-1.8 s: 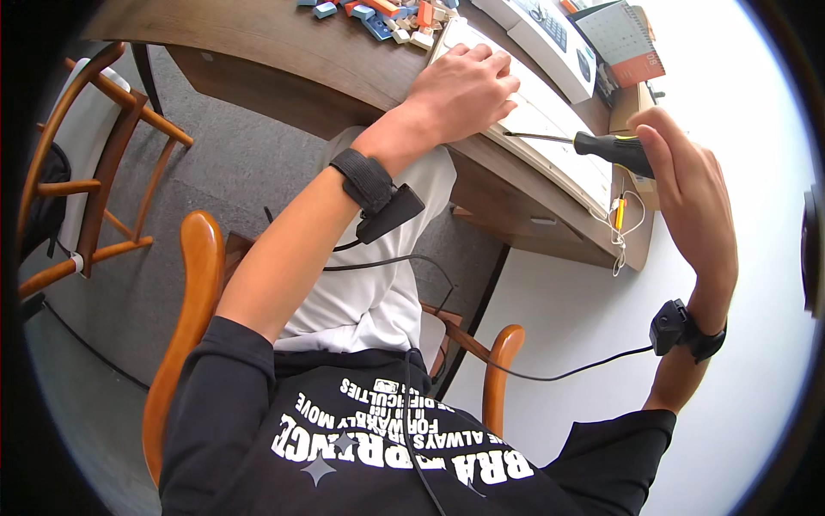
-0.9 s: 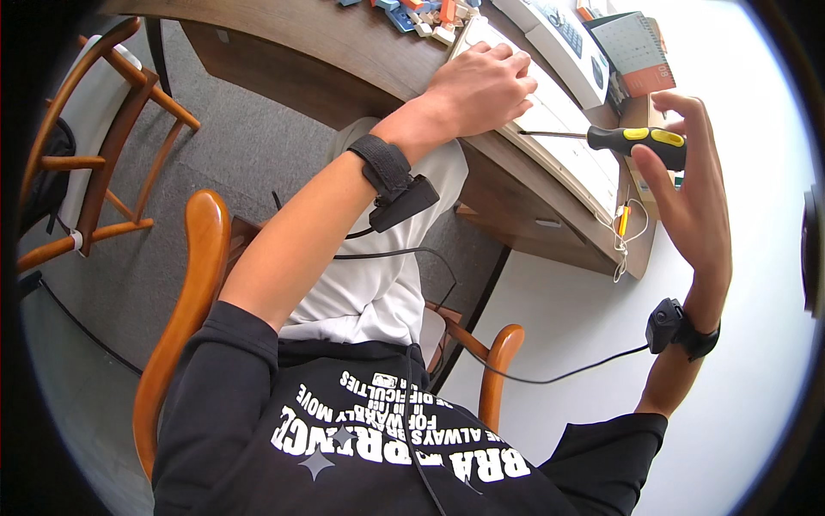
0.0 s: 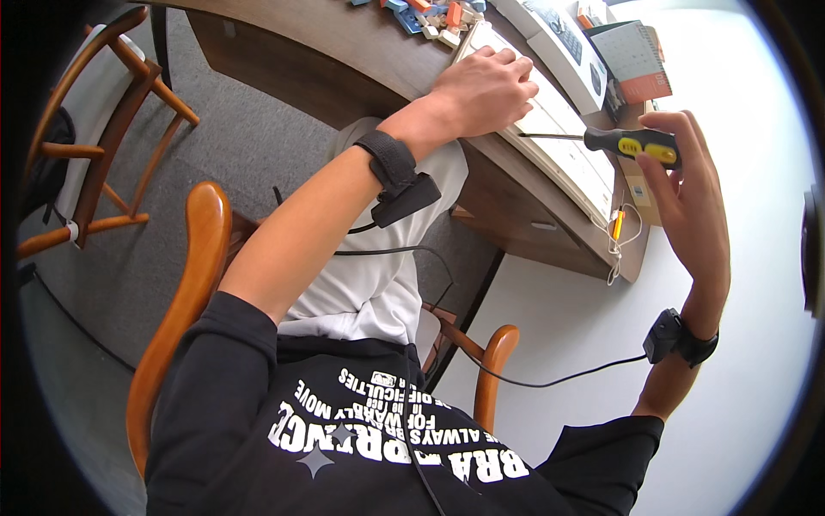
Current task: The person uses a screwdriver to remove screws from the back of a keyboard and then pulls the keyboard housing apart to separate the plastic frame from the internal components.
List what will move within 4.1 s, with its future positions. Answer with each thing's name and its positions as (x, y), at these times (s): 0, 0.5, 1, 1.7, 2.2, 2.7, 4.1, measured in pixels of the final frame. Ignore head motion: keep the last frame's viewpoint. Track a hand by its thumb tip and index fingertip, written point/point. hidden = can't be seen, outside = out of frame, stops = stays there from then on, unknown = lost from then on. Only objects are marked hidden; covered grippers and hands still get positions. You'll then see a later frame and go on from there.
black and yellow screwdriver: (603, 139) (608, 138) (618, 122) (604, 126) (599, 138) (581, 146) (578, 131)
small dark screw: (521, 135) (525, 128) (532, 97) (529, 97) (526, 94) (517, 98) hidden
left hand: (525, 102)/(516, 89) (524, 101)/(514, 90) (523, 103)/(521, 90) (515, 100)/(510, 93) (516, 100)/(518, 87) (514, 98)/(507, 90) (526, 40)/(510, 47)
right hand: (637, 150)/(644, 132) (654, 157)/(652, 129) (661, 152)/(669, 127) (638, 147)/(648, 132) (636, 162)/(637, 152) (619, 167)/(614, 158) (615, 158)/(607, 152)

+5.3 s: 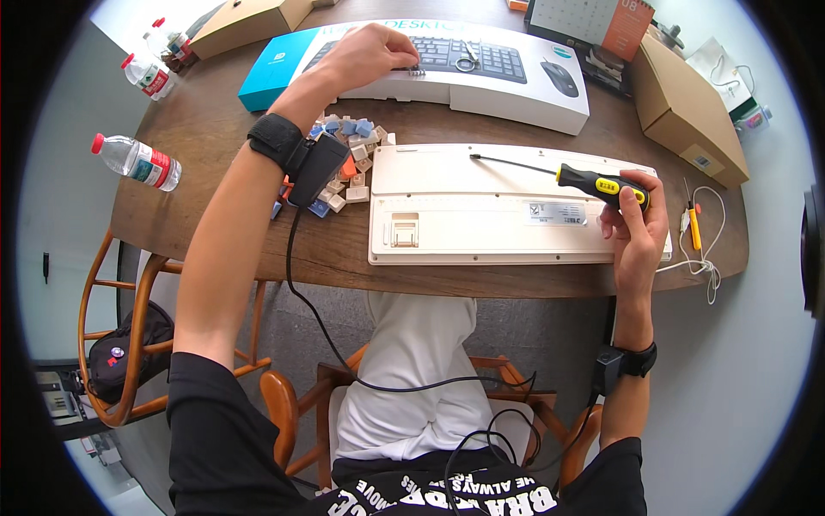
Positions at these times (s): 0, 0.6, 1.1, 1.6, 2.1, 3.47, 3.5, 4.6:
black and yellow screwdriver: (570, 177) (568, 176) (569, 174) (569, 175) (568, 173) (646, 236) (646, 237) (636, 226)
left hand: (414, 59)/(413, 57) (412, 62)/(412, 61) (406, 61)/(408, 61) (402, 61)/(408, 64) (404, 63)/(408, 66) (531, 232)/(540, 200) (529, 232)/(539, 200) (536, 225)/(508, 215)
right hand: (629, 185)/(622, 175) (629, 185)/(622, 173) (629, 186)/(622, 174) (630, 186)/(623, 174) (630, 186)/(623, 173) (715, 195)/(702, 196) (712, 195)/(699, 195) (645, 223)/(675, 186)

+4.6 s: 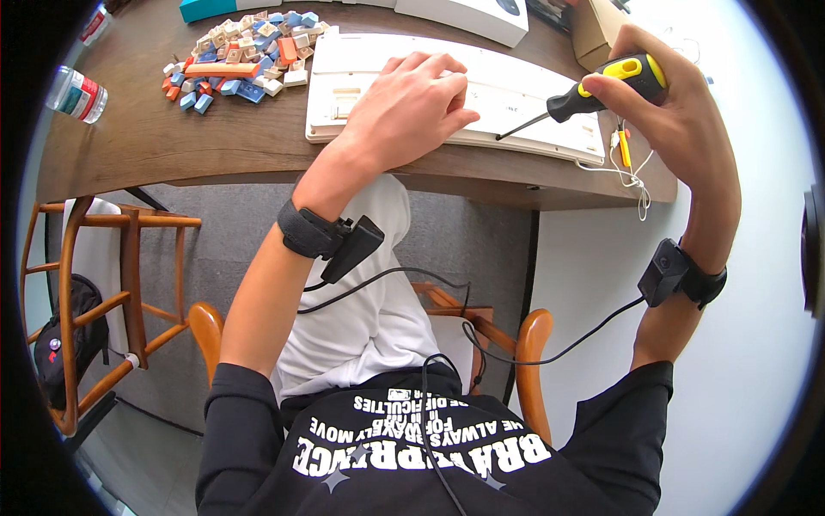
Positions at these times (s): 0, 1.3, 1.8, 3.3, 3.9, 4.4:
right hand: (587, 92)/(611, 75) (591, 94)/(616, 84) (608, 77)/(610, 54) (612, 113)/(620, 75) (626, 114)/(624, 64) (630, 86)/(626, 71)

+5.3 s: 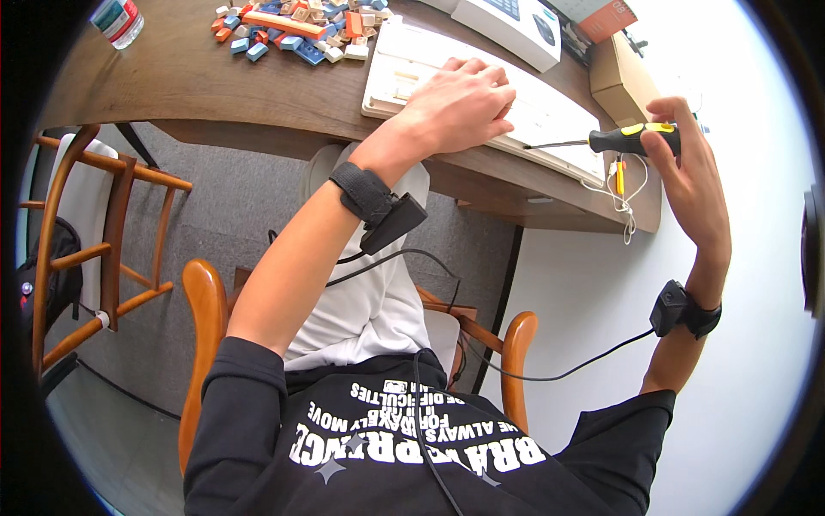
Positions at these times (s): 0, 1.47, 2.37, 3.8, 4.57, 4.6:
black and yellow screwdriver: (606, 141) (613, 143) (601, 163) (602, 138) (609, 154) (610, 155)
right hand: (645, 130)/(650, 111) (658, 130)/(659, 134) (643, 152)/(654, 171) (633, 122)/(646, 112) (650, 133)/(651, 148) (652, 135)/(651, 151)

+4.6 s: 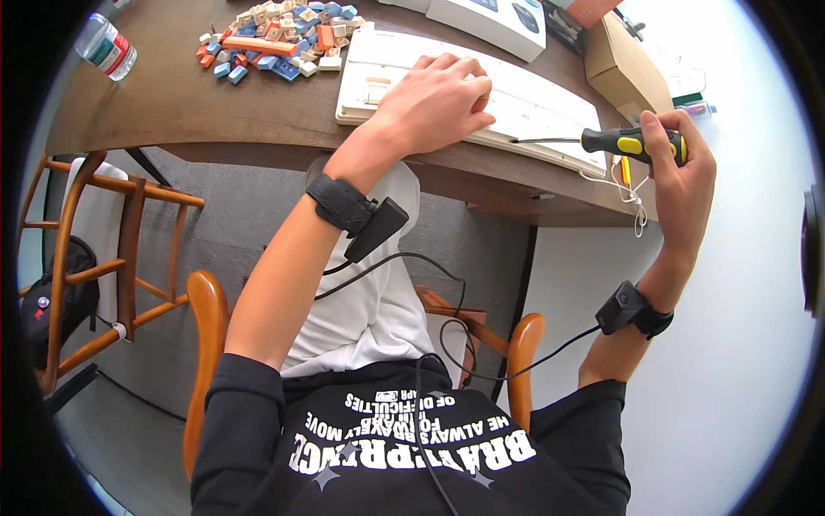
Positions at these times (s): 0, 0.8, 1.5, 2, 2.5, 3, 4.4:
black and yellow screwdriver: (601, 141) (630, 180) (648, 188) (648, 188) (641, 183) (635, 181) (553, 97)
small dark screw: (514, 141) hidden hidden hidden hidden hidden outside
left hand: (488, 115)/(469, 105) (498, 135)/(511, 136) (513, 139)/(508, 127) (498, 142)/(504, 136) (497, 131)/(509, 130) (490, 144)/(505, 140) outside
right hand: (643, 113)/(646, 132) (691, 190)/(671, 201) (701, 208)/(683, 211) (703, 206)/(684, 214) (695, 199)/(678, 209) (690, 197)/(673, 205) (608, 111)/(591, 118)

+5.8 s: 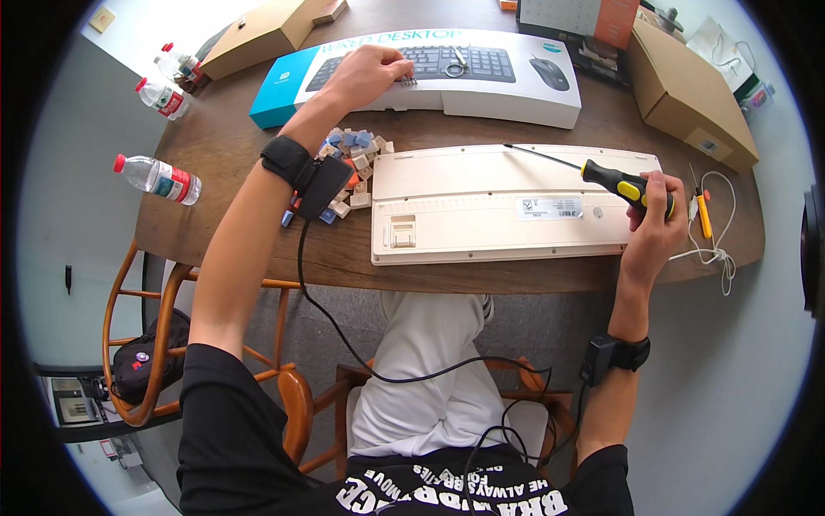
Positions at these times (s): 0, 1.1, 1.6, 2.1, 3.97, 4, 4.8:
black and yellow screwdriver: (594, 173) (594, 173) (596, 173) (713, 242) (686, 224) (686, 221) (672, 225)
left hand: (409, 65)/(403, 73) (411, 66)/(408, 77) (407, 69)/(408, 76) (574, 189)/(583, 164) (601, 234)/(615, 201) stops
right hand: (657, 173)/(644, 182) (654, 173)/(642, 182) (657, 174)/(644, 183) (781, 219)/(755, 219) (694, 213)/(714, 209) (693, 210)/(714, 203) (657, 184)/(696, 161)

